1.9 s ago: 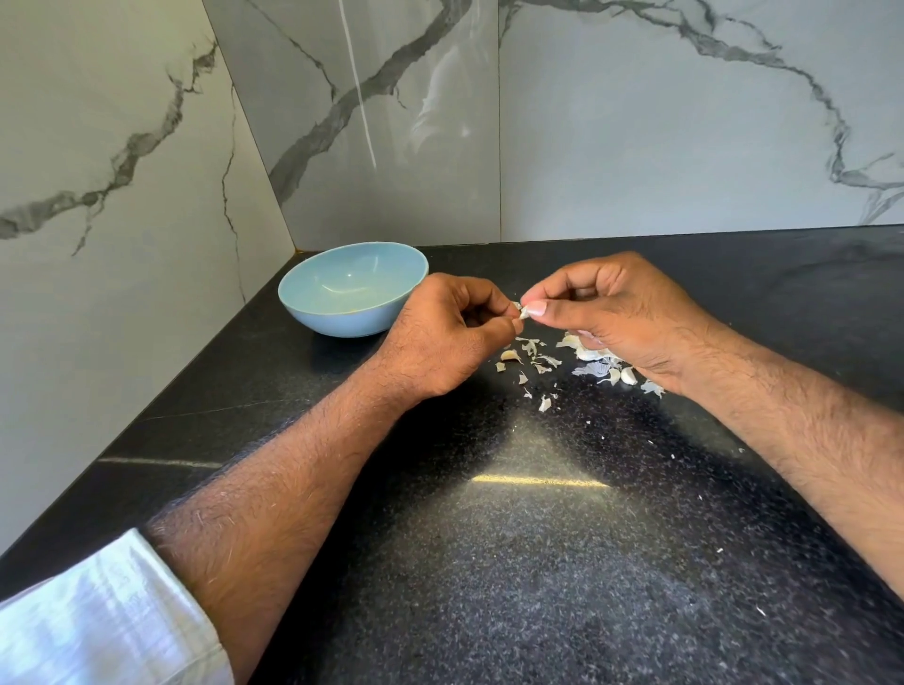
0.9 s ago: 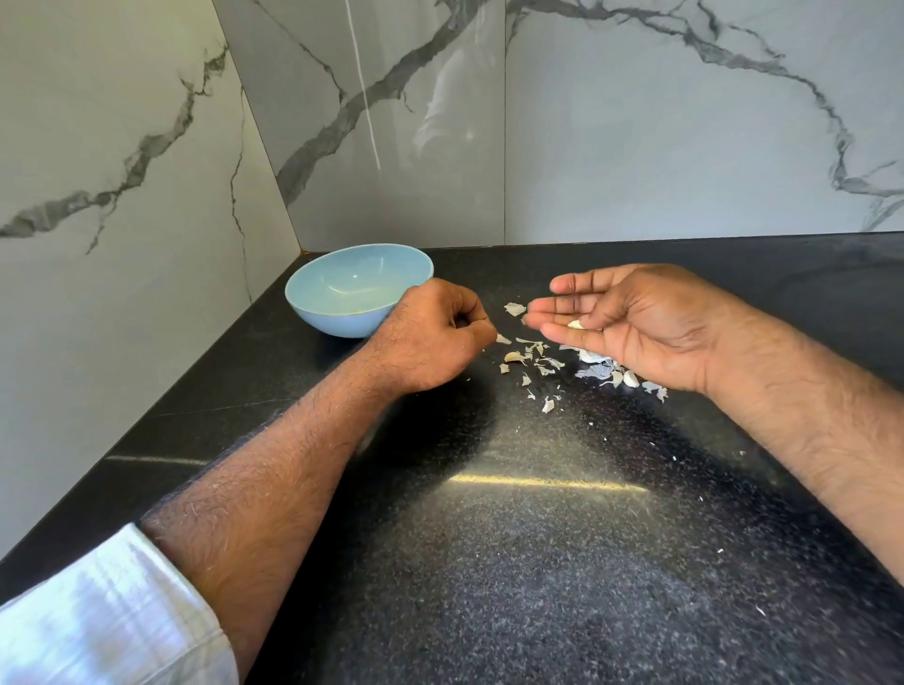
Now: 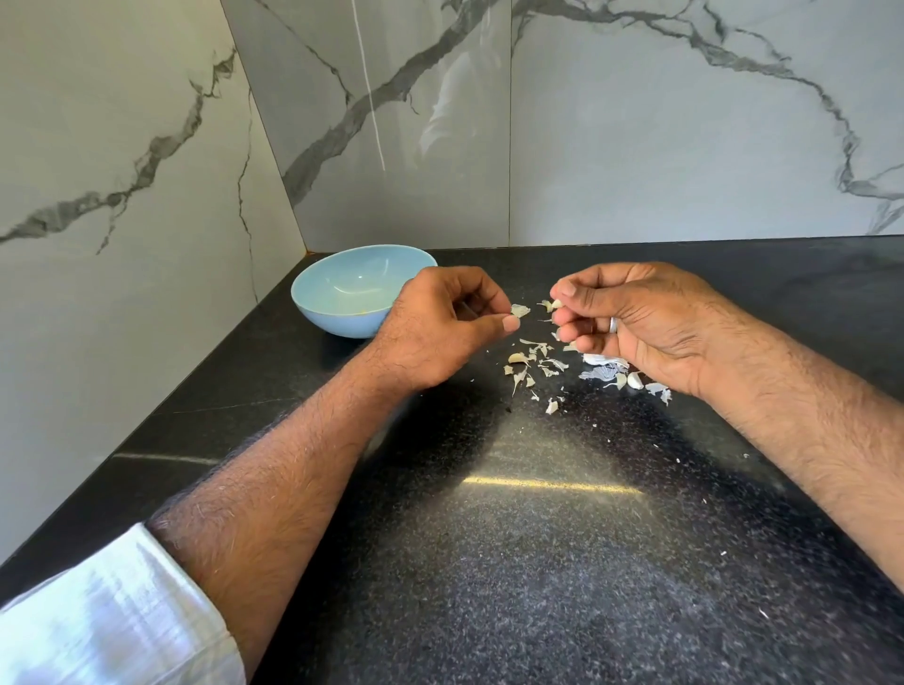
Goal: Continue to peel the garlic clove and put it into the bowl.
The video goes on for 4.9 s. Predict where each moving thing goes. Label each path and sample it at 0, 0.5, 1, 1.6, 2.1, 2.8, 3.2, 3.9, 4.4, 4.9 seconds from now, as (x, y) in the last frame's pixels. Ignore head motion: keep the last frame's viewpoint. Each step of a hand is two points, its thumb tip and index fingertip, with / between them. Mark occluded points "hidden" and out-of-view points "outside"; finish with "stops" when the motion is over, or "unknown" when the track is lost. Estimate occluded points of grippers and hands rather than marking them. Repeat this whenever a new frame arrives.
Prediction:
small garlic clove: (555, 304) (547, 303) (470, 280) (388, 257) hidden hidden hidden hidden hidden hidden
garlic clove with white skin: hidden hidden hidden hidden hidden hidden hidden (521, 298) (515, 308) (508, 311)
left hand: (512, 322)/(501, 320) (523, 320)/(516, 311) (477, 274)/(464, 286) (338, 258)/(332, 266) (380, 254)/(385, 245) (479, 311)/(476, 312) (462, 333)/(462, 337) (481, 327)/(477, 327) (500, 311)/(500, 314) (493, 314)/(496, 320)
right hand: (562, 296)/(552, 296) (554, 308)/(542, 295) (542, 315)/(543, 317) (395, 256)/(396, 250) (463, 260)/(468, 242) (514, 334)/(513, 330) (503, 327)/(499, 331) (528, 308)/(525, 293) (521, 317)/(526, 303) (514, 319)/(520, 311)

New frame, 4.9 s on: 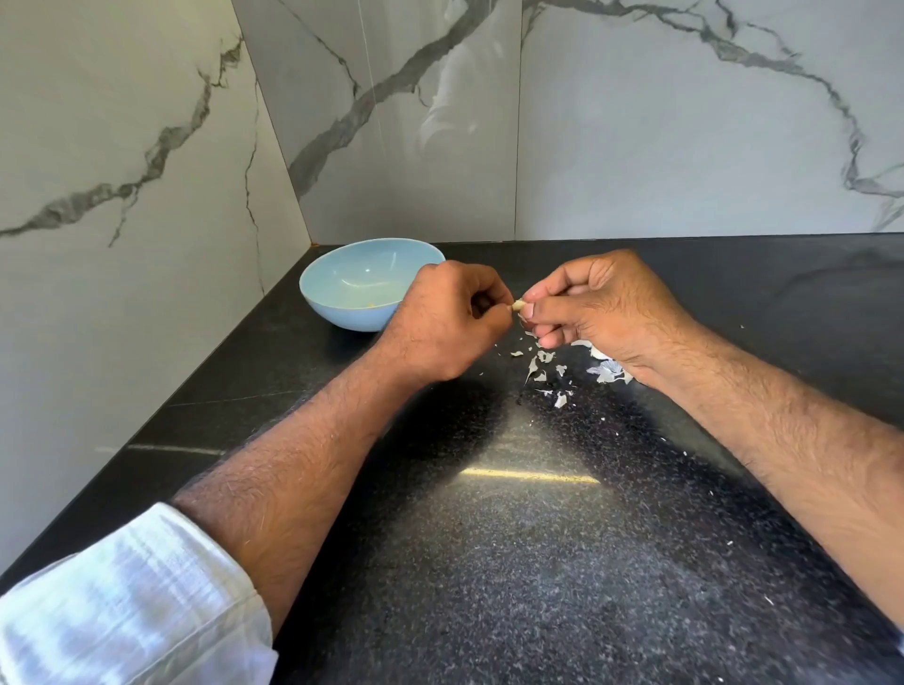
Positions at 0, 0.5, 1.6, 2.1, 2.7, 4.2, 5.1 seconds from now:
garlic clove with white skin: (517, 305) (523, 303) (522, 301) (524, 307) (527, 301) (531, 288) (524, 287)
left hand: (502, 308)/(505, 314) (491, 299)/(495, 304) (507, 304)/(512, 298) (510, 310)/(522, 302) (517, 312)/(521, 301) (510, 313)/(508, 297) (514, 291)/(516, 295)
right hand: (523, 313)/(530, 305) (530, 315)/(526, 304) (530, 305)/(527, 310) (533, 308)/(530, 313) (534, 303)/(530, 308) (536, 293)/(531, 285) (528, 293)/(532, 289)

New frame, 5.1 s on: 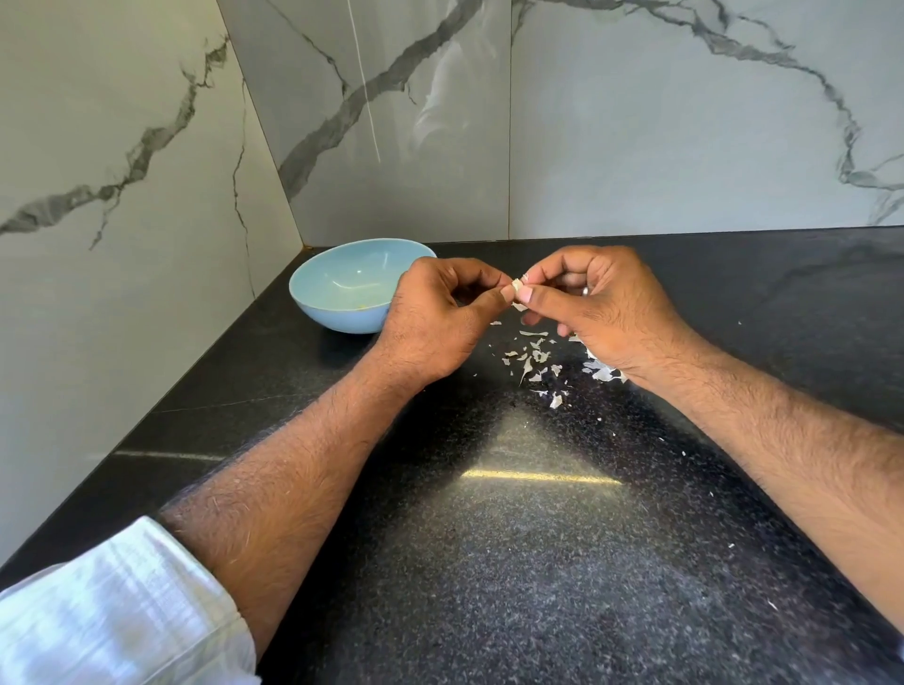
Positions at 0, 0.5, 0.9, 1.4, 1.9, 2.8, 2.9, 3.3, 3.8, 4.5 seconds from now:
garlic clove with white skin: (517, 285) (517, 288) (515, 290) (511, 301) (509, 296) (539, 273) (536, 280) (523, 295) (515, 301) (514, 303)
left hand: (507, 289)/(509, 294) (504, 290)/(505, 295) (505, 292)/(507, 296) (504, 301)/(506, 310) (497, 300)/(504, 311) (490, 311)/(497, 319) (490, 327)/(490, 317) (503, 317)/(490, 300) (505, 302)/(501, 307) (500, 302)/(503, 309)
right hand: (521, 291)/(526, 287) (524, 299)/(526, 282) (519, 301)/(524, 283) (518, 304)/(518, 295) (521, 300)/(515, 289) (544, 273)/(534, 277) (539, 281)/(532, 281) (526, 309)/(523, 292) (524, 305)/(528, 298) (521, 308)/(527, 307)

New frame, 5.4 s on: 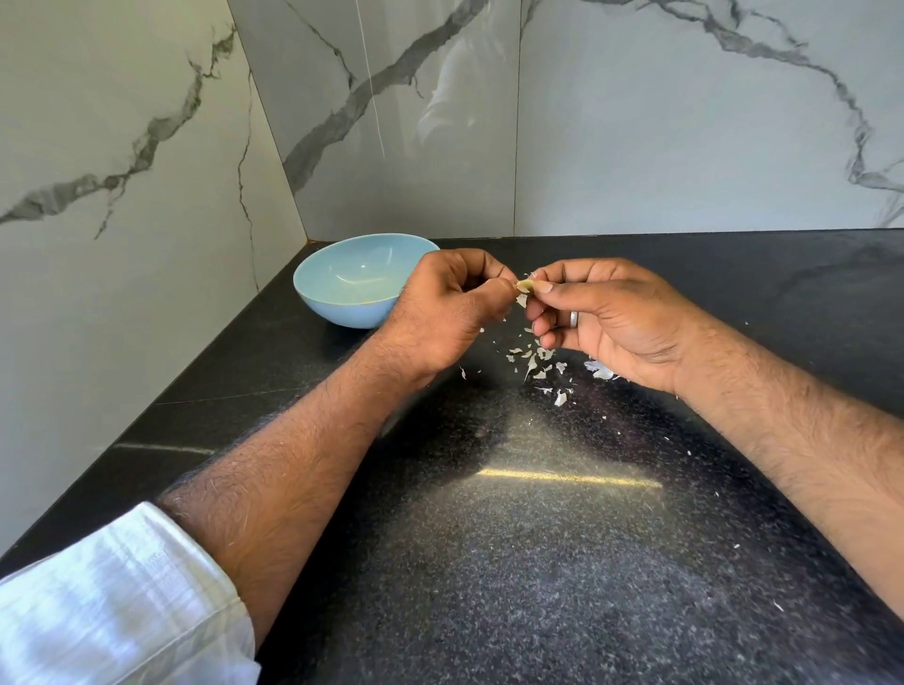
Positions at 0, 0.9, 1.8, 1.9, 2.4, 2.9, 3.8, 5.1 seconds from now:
garlic clove with white skin: (525, 285) (526, 287) (523, 297) (524, 298) (527, 308) (526, 294) (524, 292) (522, 299)
left hand: (505, 290)/(511, 297) (517, 294)/(516, 283) (522, 307)/(513, 294) (522, 307)/(516, 297) (521, 311)/(521, 306) (523, 305)/(513, 296) (514, 300)/(517, 302) (514, 299)/(512, 311)
right hand: (537, 295)/(522, 294) (534, 293)/(516, 305) (536, 297)/(531, 304) (534, 298)/(530, 307) (541, 305)/(533, 316) (545, 296)/(536, 303) (531, 292)/(531, 291) (532, 302)/(528, 296)

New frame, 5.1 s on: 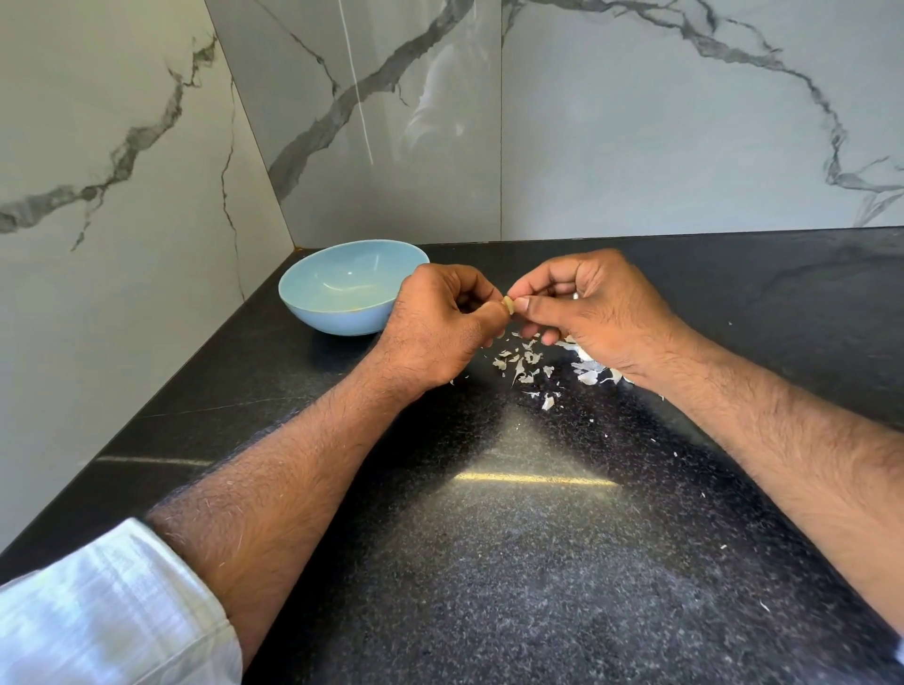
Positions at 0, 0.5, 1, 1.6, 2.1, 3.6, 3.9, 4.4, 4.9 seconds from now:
garlic clove with white skin: (508, 304) (509, 301) (519, 287) (513, 294) (504, 292) (527, 292) (519, 300) (518, 304) (503, 281)
left hand: (500, 304)/(499, 316) (500, 305)/(499, 315) (470, 310)/(485, 310) (514, 300)/(507, 296) (492, 283)/(494, 294) (478, 306)/(488, 307) (487, 276)/(454, 330) (506, 300)/(506, 293) (489, 286)/(497, 279)
right hand: (518, 307)/(514, 300) (517, 311)/(511, 303) (529, 303)/(518, 287) (521, 306)/(519, 303) (516, 302)/(510, 295) (531, 298)/(520, 298) (528, 305)/(517, 304) (522, 306)/(517, 312) (525, 292)/(539, 293)

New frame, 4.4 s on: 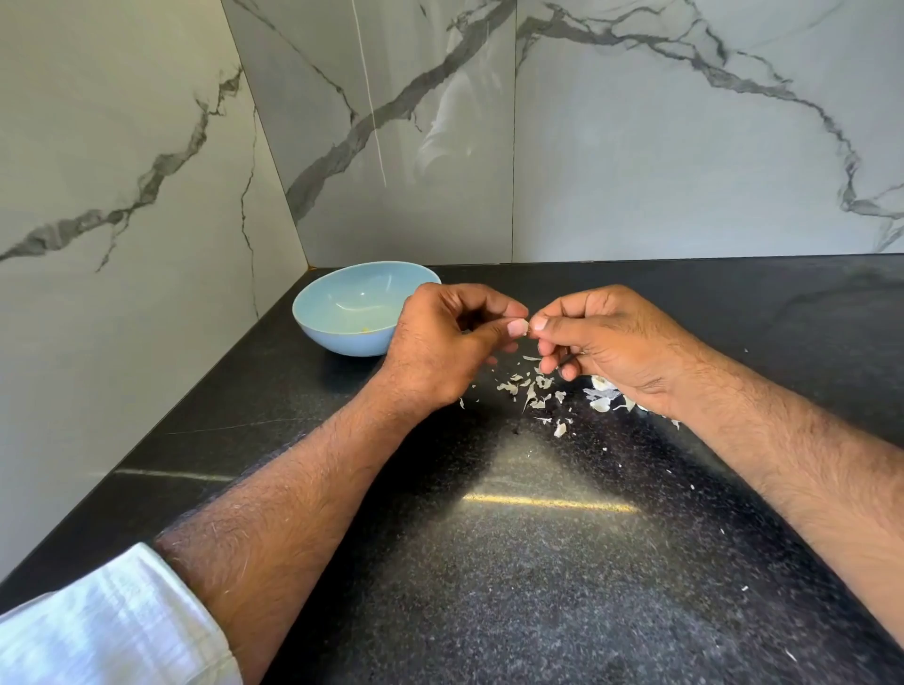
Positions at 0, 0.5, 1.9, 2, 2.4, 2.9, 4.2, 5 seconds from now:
garlic clove with white skin: (530, 328) (515, 305) (520, 323) (520, 323) (517, 320) (522, 319) (523, 315) (516, 318)
left hand: (518, 324)/(517, 317) (501, 310)/(509, 303) (511, 325)/(518, 316) (514, 331)/(522, 316) (512, 336)/(516, 309) (514, 326)/(517, 308) (513, 329)/(516, 305) (504, 319)/(493, 294)
right hand: (534, 330)/(529, 336) (537, 317)/(551, 318) (527, 324)/(526, 337) (524, 322)/(527, 339) (526, 319)/(525, 327) (530, 315)/(528, 327) stops

